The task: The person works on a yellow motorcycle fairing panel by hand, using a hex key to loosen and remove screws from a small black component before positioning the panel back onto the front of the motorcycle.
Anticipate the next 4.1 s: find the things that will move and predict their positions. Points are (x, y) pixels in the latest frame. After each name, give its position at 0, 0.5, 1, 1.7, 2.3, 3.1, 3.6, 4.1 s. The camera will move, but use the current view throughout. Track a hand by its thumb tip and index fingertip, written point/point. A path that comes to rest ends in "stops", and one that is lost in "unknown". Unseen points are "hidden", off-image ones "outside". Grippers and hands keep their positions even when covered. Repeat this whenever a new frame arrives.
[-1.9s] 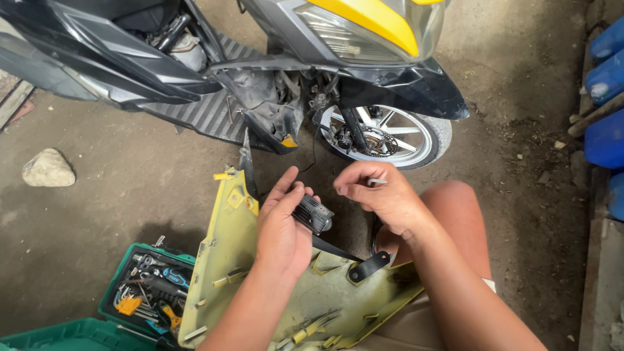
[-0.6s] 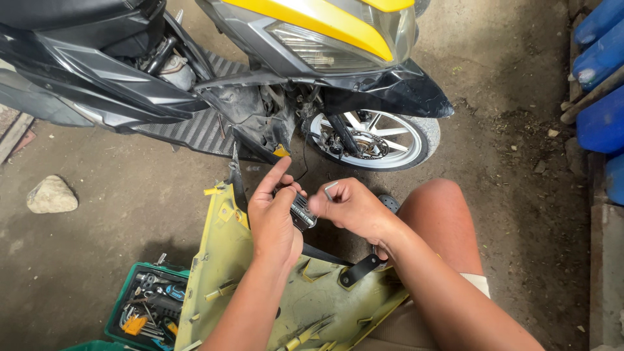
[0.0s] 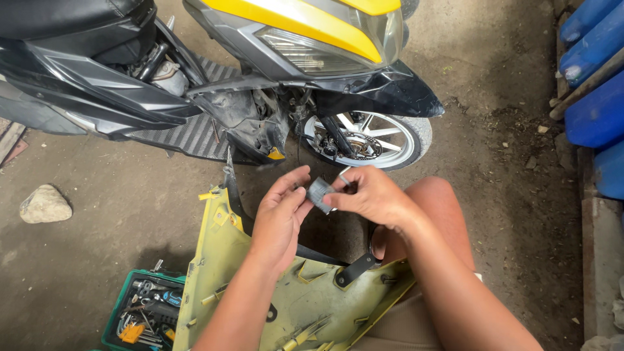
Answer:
yellow motorcycle fairing panel: (290, 302) (279, 288) (277, 294) (272, 320) (266, 305) (266, 305) (266, 305) (265, 299)
small black LED light unit: (322, 195) (359, 183) (390, 191) (358, 239) (361, 252) (356, 268) (351, 273) (356, 284)
silver hex key: (344, 176) (385, 171) (419, 176) (387, 230) (393, 241) hidden hidden (390, 252)
left hand: (302, 191)/(306, 171) (363, 297)/(351, 261) (359, 254)/(349, 232) (334, 300)/(325, 276) (326, 268)/(342, 264) (340, 264)/(336, 226) (349, 294)/(348, 251) (347, 306)/(363, 270)
right hand: (325, 202)/(329, 200) (365, 191)/(368, 190) (396, 203)/(398, 199) (364, 262)/(365, 233) (370, 270)/(370, 246) (365, 283)/(364, 257) (367, 296)/(363, 264) (385, 261)/(381, 260)

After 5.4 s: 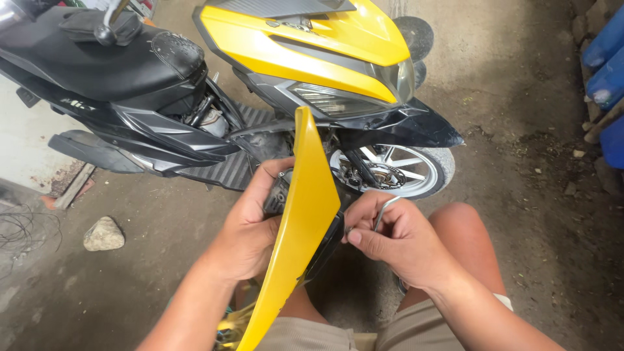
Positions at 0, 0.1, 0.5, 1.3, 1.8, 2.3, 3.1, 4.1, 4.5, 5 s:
yellow motorcycle fairing panel: (288, 258) (284, 258) (360, 297) (353, 300) (258, 272) (235, 299) (250, 266) (264, 296) (264, 308) (272, 314)
small black LED light unit: (279, 193) (276, 198) (346, 228) (344, 225) (287, 217) (236, 210) (258, 181) (263, 223) (255, 234) (257, 246)
silver hex key: (382, 210) (384, 207) (397, 211) (424, 221) (357, 209) (325, 196) (357, 194) (353, 225) (344, 229) (334, 242)
small metal screw: (346, 231) (347, 223) hidden hidden (308, 223) (268, 226) (302, 203) (296, 234) (282, 239) (282, 241)
left hand: (300, 225)/(298, 166) (302, 228)/(300, 168) (362, 259)/(359, 199) (344, 226)/(354, 201) (280, 217)/(281, 175) (220, 212)/(248, 174) (220, 185)/(263, 162) (253, 230)/(267, 190) (252, 229)/(263, 194) (252, 238)/(260, 206)
right hand: (351, 235)/(352, 228) (354, 228)/(358, 221) (400, 235)/(383, 218) (386, 249)/(371, 236) (312, 232)/(313, 217) (275, 226)/(270, 221) (308, 209)/(305, 197) (302, 239)/(299, 228) (290, 241)/(282, 232) (282, 257)/(273, 249)

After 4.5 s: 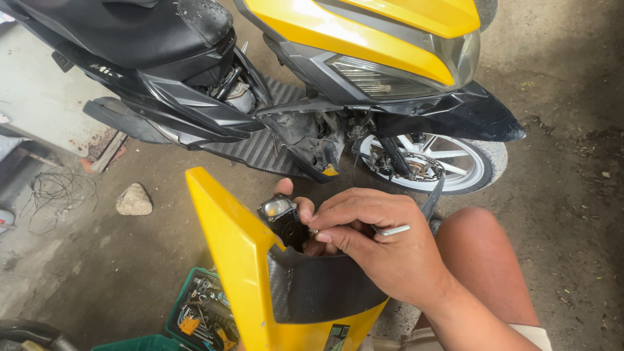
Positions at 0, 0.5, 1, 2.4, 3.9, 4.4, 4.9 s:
yellow motorcycle fairing panel: (288, 307) (295, 315) (300, 315) (270, 336) (259, 341) (264, 344) (269, 343)
small black LED light unit: (284, 220) (285, 233) (272, 241) (217, 302) (208, 302) (213, 303) (219, 299)
silver hex key: (388, 231) (376, 246) (375, 217) (312, 302) (247, 263) (247, 260) (253, 256)
small metal screw: (314, 232) (313, 234) (313, 235) hidden (211, 305) (216, 304) (221, 303)
left hand: (281, 215)/(297, 177) (280, 224)/(292, 190) (264, 242)/(268, 212) (196, 304)/(203, 291) (182, 316)/(203, 287) (187, 318)/(212, 284) (209, 308)/(220, 283)
right hand: (323, 235)/(315, 224) (313, 254)/(304, 244) (321, 243)/(314, 234) (278, 284)/(276, 276) (217, 304)/(209, 303) (228, 305)/(217, 306) (231, 299)/(220, 297)

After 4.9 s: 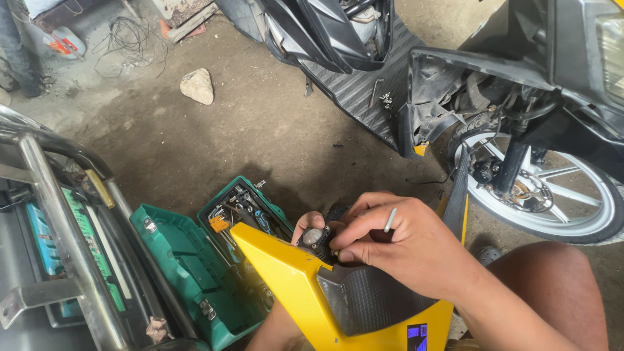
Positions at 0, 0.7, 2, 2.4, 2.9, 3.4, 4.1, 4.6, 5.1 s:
yellow motorcycle fairing panel: (363, 314) (390, 290) (555, 291) (581, 279) (556, 283) (547, 284) (531, 289) (505, 289) (522, 293)
small black LED light unit: (317, 245) (364, 203) (621, 196) outside (597, 207) (585, 203) (571, 201) (543, 206) (561, 208)
silver hex key: (390, 221) (428, 222) outside outside outside outside outside outside outside
small metal screw: (334, 253) hidden outside outside outside outside outside outside outside
left hand: (308, 249)/(318, 228) (338, 186)/(364, 188) (607, 152)/outside outside (585, 208)/outside (557, 176)/(608, 178) (554, 173)/(597, 179) (554, 176)/(573, 197) (548, 173)/(589, 189)
right hand: (346, 254)/(336, 247) (390, 218)/(387, 205) outside outside outside outside outside outside outside

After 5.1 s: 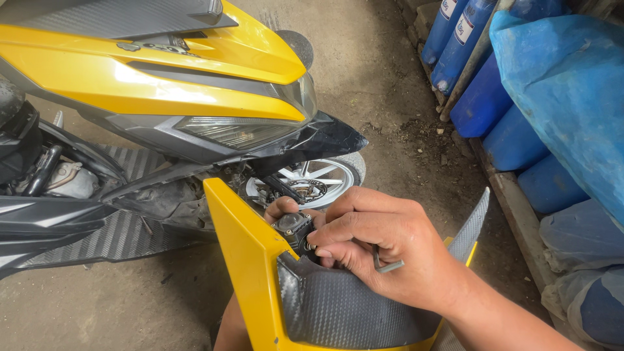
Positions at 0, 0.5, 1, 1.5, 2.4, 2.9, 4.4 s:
yellow motorcycle fairing panel: (333, 314) (331, 318) (328, 322) (329, 326) (324, 328) (325, 328) (334, 298)
small black LED light unit: (295, 233) (295, 238) (296, 244) (301, 252) (303, 258) (305, 254) (288, 215)
silver hex key: (381, 266) (394, 267) (390, 279) (400, 292) (412, 289) (408, 296) (356, 243)
small metal screw: (311, 247) (315, 250) (314, 259) (322, 265) (328, 272) (327, 271) hidden
left hand: (266, 222)/(294, 207) (280, 215)/(315, 226) (287, 214)/(310, 240) (295, 221)/(321, 240) (279, 238)/(300, 230) (263, 242)/(296, 229) (253, 213)/(285, 193)
right hand: (322, 247)/(315, 240) (328, 250)/(321, 245) (324, 261)/(319, 253) (332, 273)/(329, 258) (343, 277)/(340, 266) (340, 277)/(331, 265) (305, 243)/(304, 229)

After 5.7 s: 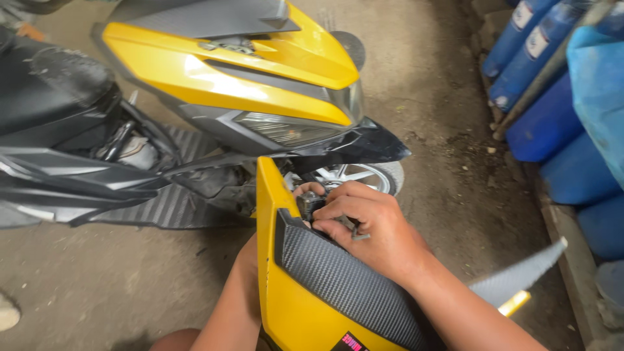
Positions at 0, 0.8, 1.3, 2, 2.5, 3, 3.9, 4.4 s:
yellow motorcycle fairing panel: (341, 292) (327, 300) (317, 309) (317, 319) (405, 322) (412, 346) outside outside
small black LED light unit: (308, 206) (328, 208) (305, 212) (273, 232) (275, 258) (319, 307) (338, 344) (335, 346)
silver hex key: (356, 235) (376, 269) (352, 257) (372, 293) (429, 280) (422, 301) (396, 316) (346, 322)
left hand: (312, 223)/(319, 193) (303, 203)/(325, 184) (282, 217)/(312, 197) (245, 234)/(268, 205) (278, 273)/(273, 232) (322, 327)/(316, 299) outside/(344, 332) outside/(345, 328)
right hand: (317, 228)/(315, 215) (333, 235)/(333, 217) (311, 239)/(313, 226) (344, 257)/(350, 250) (390, 267)/(390, 254) (390, 290)/(388, 280) (366, 339)/(359, 330) outside/(341, 345)

